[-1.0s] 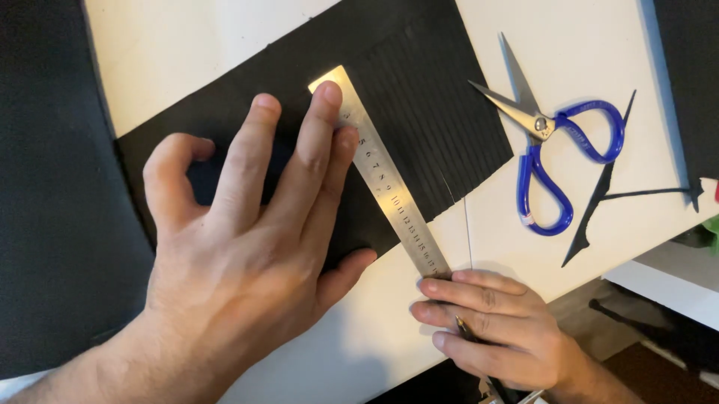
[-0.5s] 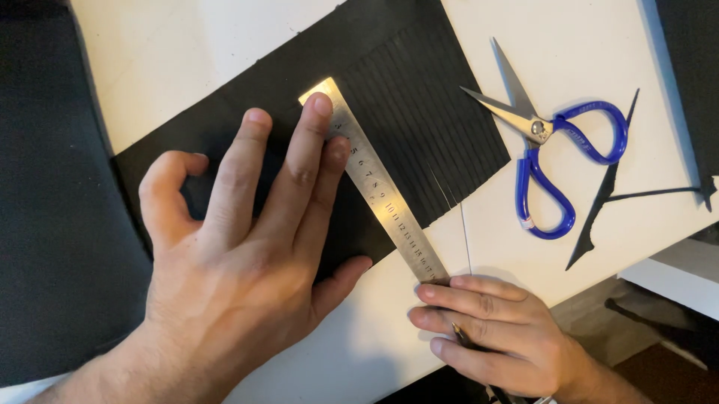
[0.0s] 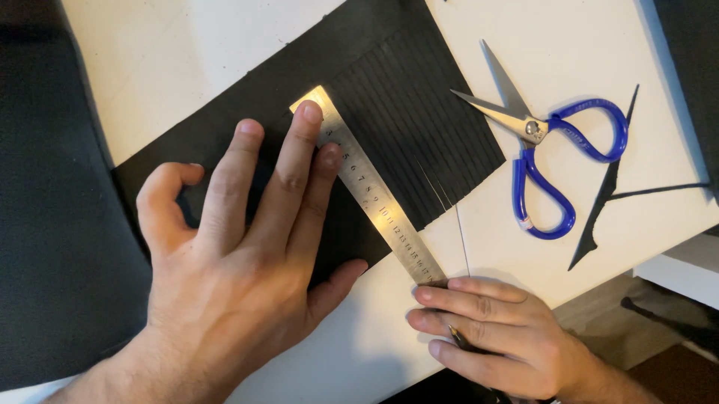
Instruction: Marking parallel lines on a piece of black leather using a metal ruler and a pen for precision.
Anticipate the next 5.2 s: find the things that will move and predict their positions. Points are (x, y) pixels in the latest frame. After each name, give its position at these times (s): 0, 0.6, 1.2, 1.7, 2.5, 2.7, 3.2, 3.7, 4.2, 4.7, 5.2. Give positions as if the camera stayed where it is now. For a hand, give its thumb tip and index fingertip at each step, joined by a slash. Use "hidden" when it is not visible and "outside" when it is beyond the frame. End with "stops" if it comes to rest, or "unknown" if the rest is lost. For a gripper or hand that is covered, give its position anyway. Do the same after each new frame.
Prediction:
metal ruler: (409, 249) (413, 258) (414, 253) (414, 254) (409, 254) (404, 255) (396, 251) (395, 253) (396, 265) (669, 175) (419, 257)
black pen: (481, 366) (490, 380) (521, 311) (498, 310) (480, 305) (474, 280) (411, 196) (403, 191) (517, 370) (618, 394) (528, 384)
left hand: (369, 248)/(322, 143) (369, 245)/(334, 176) (358, 244)/(339, 175) (366, 237)/(340, 175) (366, 241)/(335, 173) (363, 245)/(338, 173) (358, 251)/(333, 170) (356, 249)/(329, 173) (352, 260)/(327, 182) (346, 259)/(292, 190) (357, 255)/(297, 163)
right hand: (438, 353)/(435, 352) (435, 349)/(436, 350) (451, 274)/(468, 261) (447, 278)/(453, 263) (426, 261)/(442, 259) (413, 237)/(430, 236) (350, 141)/(361, 145) (340, 136)/(352, 138) (458, 385)/(477, 323) (550, 375)/(580, 352) (483, 374)/(494, 347)

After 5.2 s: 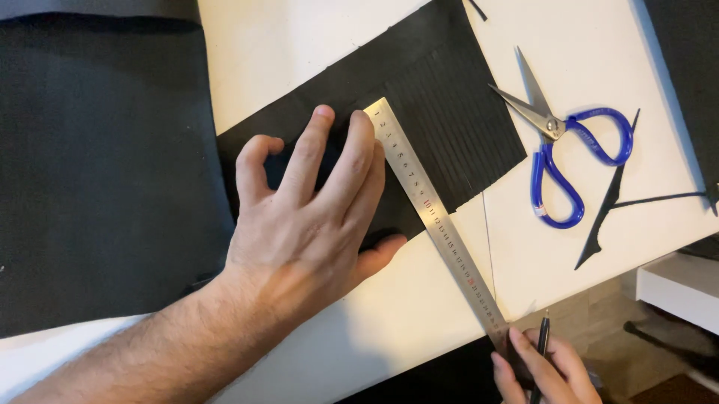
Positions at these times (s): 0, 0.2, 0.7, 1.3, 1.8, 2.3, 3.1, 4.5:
metal ruler: (449, 241) (444, 235) (441, 235) (431, 232) (444, 238) (443, 235) (440, 241) (448, 241)
black pen: (540, 365) (538, 360) (533, 354) (520, 377) (524, 376) (531, 370) (530, 375) (555, 354)
left hand: (401, 231)/(365, 148) (400, 229)/(367, 143) (412, 221)/(369, 142) (399, 233)/(365, 146) (421, 224)/(394, 139) (422, 220)/(369, 157) (402, 234)/(346, 159) (408, 227)/(383, 136)
right hand: (498, 356)/(510, 331) (495, 351)/(508, 324) (493, 344)/(507, 321) (486, 350)/(504, 327) (491, 349)/(508, 328) (495, 343)/(511, 324) (489, 354)/(508, 329) (510, 365)/(511, 341)

